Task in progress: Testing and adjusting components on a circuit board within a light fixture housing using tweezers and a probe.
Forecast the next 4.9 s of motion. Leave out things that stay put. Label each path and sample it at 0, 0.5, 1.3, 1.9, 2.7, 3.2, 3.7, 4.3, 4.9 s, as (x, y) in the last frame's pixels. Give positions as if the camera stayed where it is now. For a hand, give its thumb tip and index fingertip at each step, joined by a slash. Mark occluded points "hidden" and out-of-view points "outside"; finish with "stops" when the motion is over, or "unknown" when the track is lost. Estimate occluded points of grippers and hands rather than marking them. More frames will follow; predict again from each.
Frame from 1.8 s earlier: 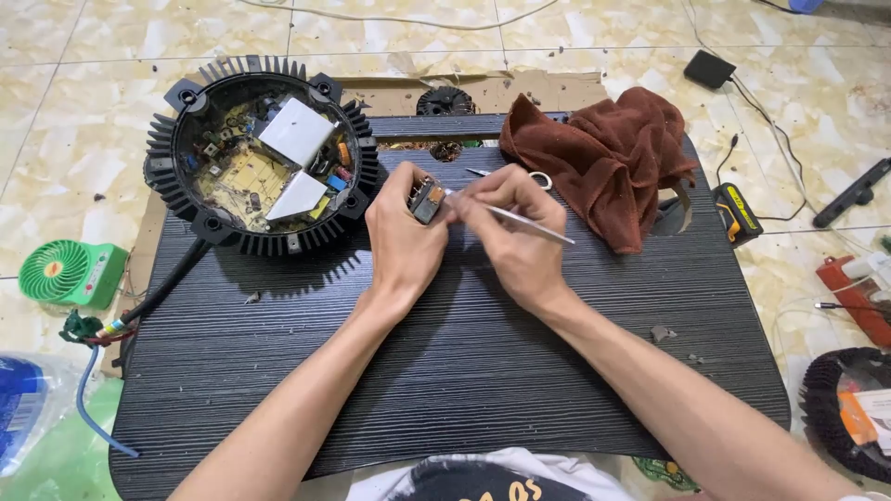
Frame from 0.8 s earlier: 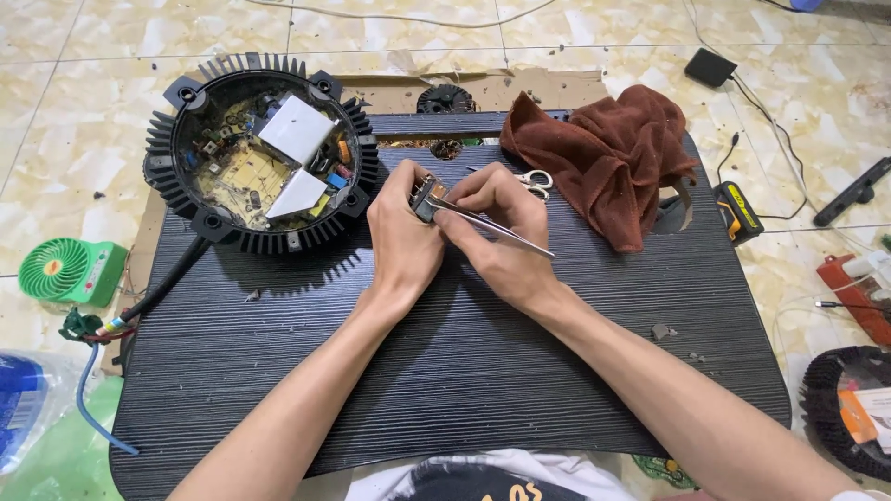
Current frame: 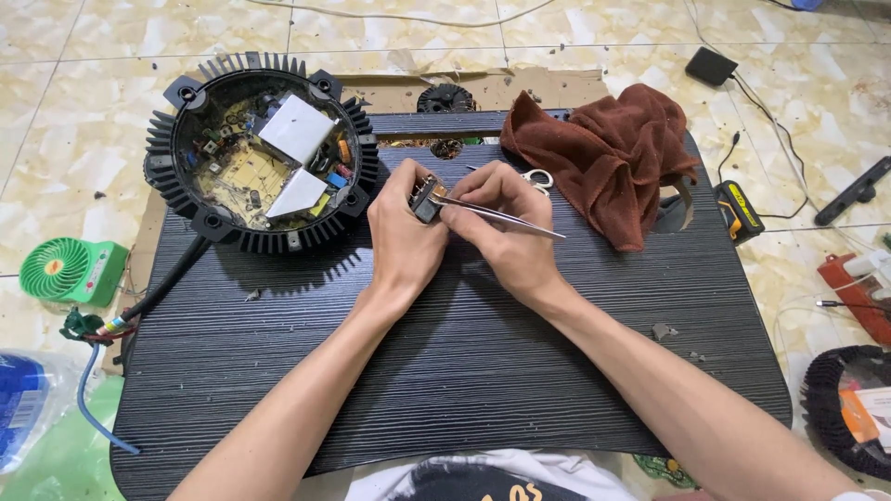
metal tweezers: (498, 216) (498, 221) (509, 222) (491, 225) (507, 220) (488, 236) (470, 252) (537, 201) (511, 188)
right hand: (444, 209)/(467, 208) (440, 214)/(465, 211) (455, 190)/(475, 211) (436, 212)/(459, 216) (456, 190)/(472, 208) (442, 198)/(445, 195) (446, 203)/(448, 204) (556, 148)/(488, 199) (454, 198)/(471, 186)

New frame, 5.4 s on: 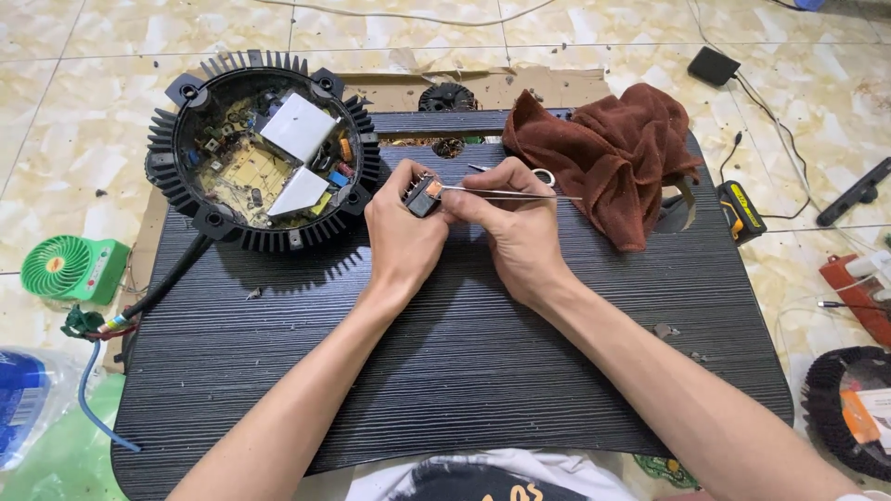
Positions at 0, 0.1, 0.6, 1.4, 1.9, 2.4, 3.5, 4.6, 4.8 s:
metal tweezers: (510, 193) (508, 195) (496, 205) (497, 205) (492, 207) (503, 197) (491, 224) stops
right hand: (443, 198)/(465, 186) (441, 200)/(465, 188) (439, 207)/(465, 197) (441, 201)/(466, 196) (434, 207)/(460, 199) (442, 196)/(458, 184) (432, 209)/(450, 212) stops

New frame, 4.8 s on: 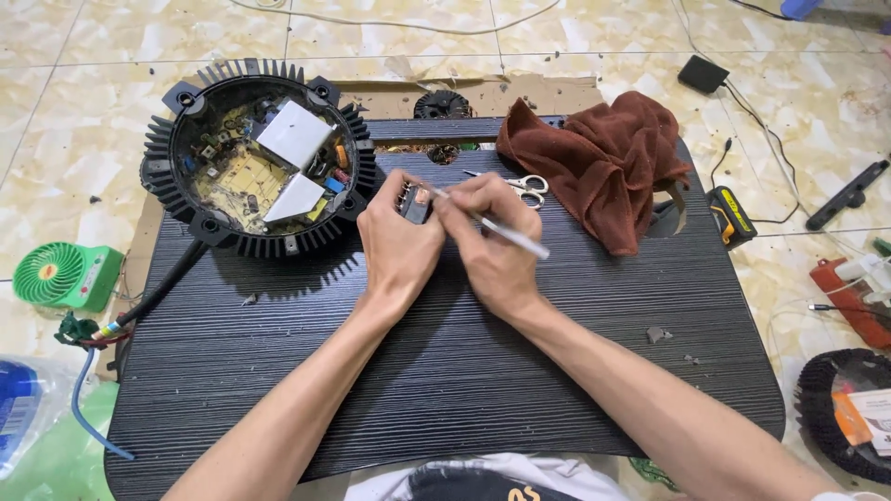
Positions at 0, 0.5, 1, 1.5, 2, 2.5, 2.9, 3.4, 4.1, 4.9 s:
metal tweezers: (490, 224) (494, 219) (484, 224) (507, 211) (493, 203) (494, 202) (488, 215) stops
right hand: (435, 200)/(448, 208) (431, 202)/(452, 205) (425, 203)/(442, 207) (462, 177)/(469, 194) (442, 196)/(457, 192) (453, 199)/(453, 184) (437, 210)/(451, 201) (438, 204)/(452, 205) (438, 206)/(456, 207) (436, 198)/(457, 203)

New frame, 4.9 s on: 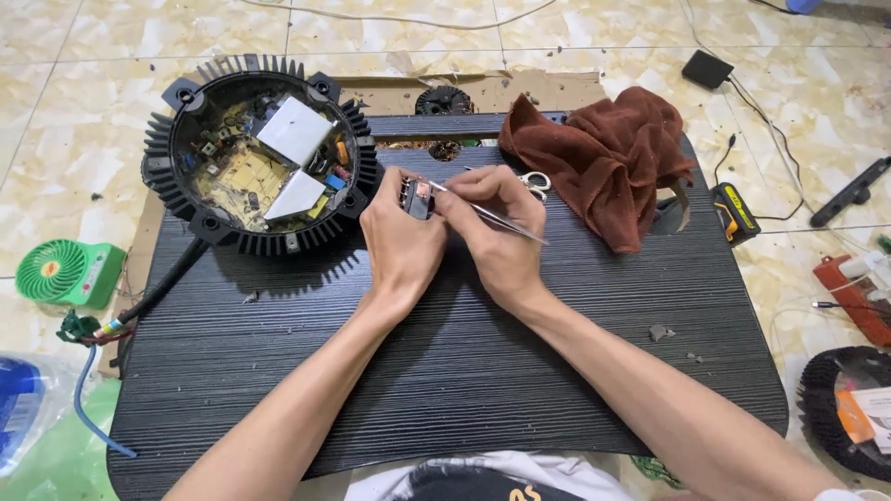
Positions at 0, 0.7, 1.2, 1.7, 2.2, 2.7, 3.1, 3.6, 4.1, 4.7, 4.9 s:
metal tweezers: (487, 213) (502, 204) (492, 202) (494, 204) (497, 200) (488, 213) (487, 218) (502, 215) (487, 236) (500, 210) (492, 213)
right hand: (436, 196)/(457, 201) (453, 185)/(476, 189) (436, 202)/(454, 190) (442, 211)/(456, 194) (448, 210)/(460, 195) (430, 211)/(444, 201) (433, 202)/(453, 208) (463, 173)/(457, 176) (449, 200)/(430, 190) (442, 201)/(472, 187) (433, 210)/(462, 197)

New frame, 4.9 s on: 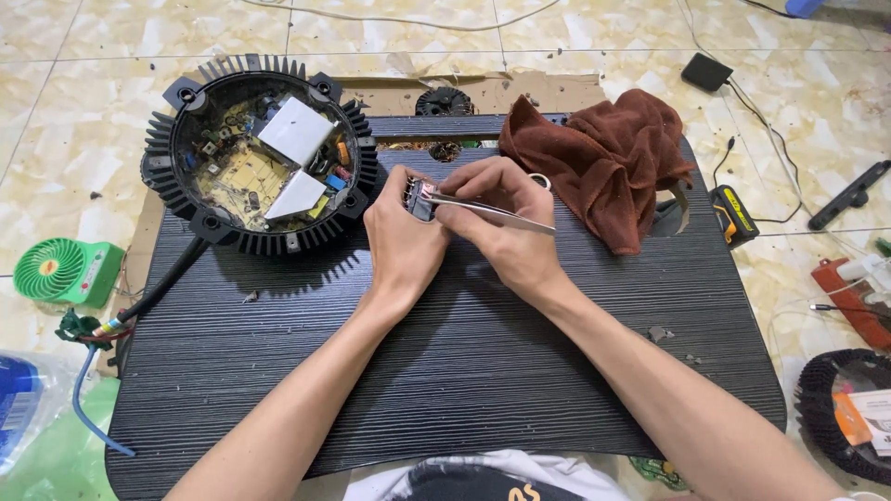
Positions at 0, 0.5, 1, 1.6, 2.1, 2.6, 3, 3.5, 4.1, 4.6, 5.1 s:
metal tweezers: (491, 213) (476, 224) (492, 219) (483, 217) (496, 222) (491, 221) (480, 223) (520, 200) (480, 219) (468, 214) (474, 202)
right hand: (433, 210)/(462, 198) (430, 204)/(446, 213) (437, 204)/(461, 202) (431, 207)/(454, 211) (447, 187)/(462, 209) (436, 207)/(460, 202) (432, 204)/(449, 213) (475, 169)/(487, 166) (436, 198)/(432, 192) (434, 197)/(436, 198) (440, 191)/(442, 194)

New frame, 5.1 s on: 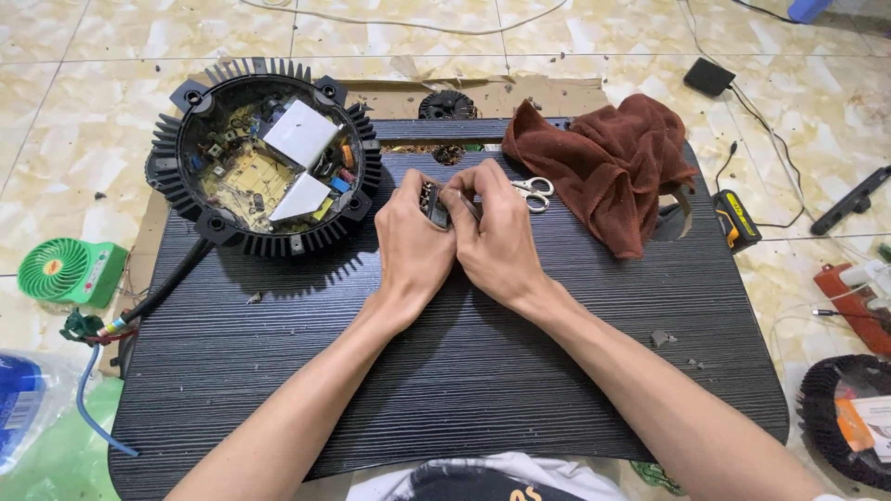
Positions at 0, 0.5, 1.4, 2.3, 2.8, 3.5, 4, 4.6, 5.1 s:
small black transformer with copper winding: (433, 205) (436, 209) (436, 210) (424, 205) (423, 197) (441, 193) (429, 173) (422, 178) (424, 183)
metal tweezers: (479, 204) (484, 193) (482, 187) (522, 196) (519, 206) (525, 204) stops
left hand: (457, 199)/(443, 197) (463, 218)/(450, 206) (470, 223)/(459, 209) (465, 216)/(457, 208) (463, 196)/(438, 194) (426, 161)/(449, 154) (389, 144)/(446, 150) (386, 150)/(453, 150) (395, 151)/(454, 157)
right hand: (444, 192)/(446, 195) (457, 180)/(452, 188) (444, 204)/(468, 214) (490, 147)/(488, 179) (485, 169)/(469, 179) (495, 172)/(481, 166) (498, 172)/(484, 168) (443, 227)/(468, 178) (532, 143)/(491, 181)

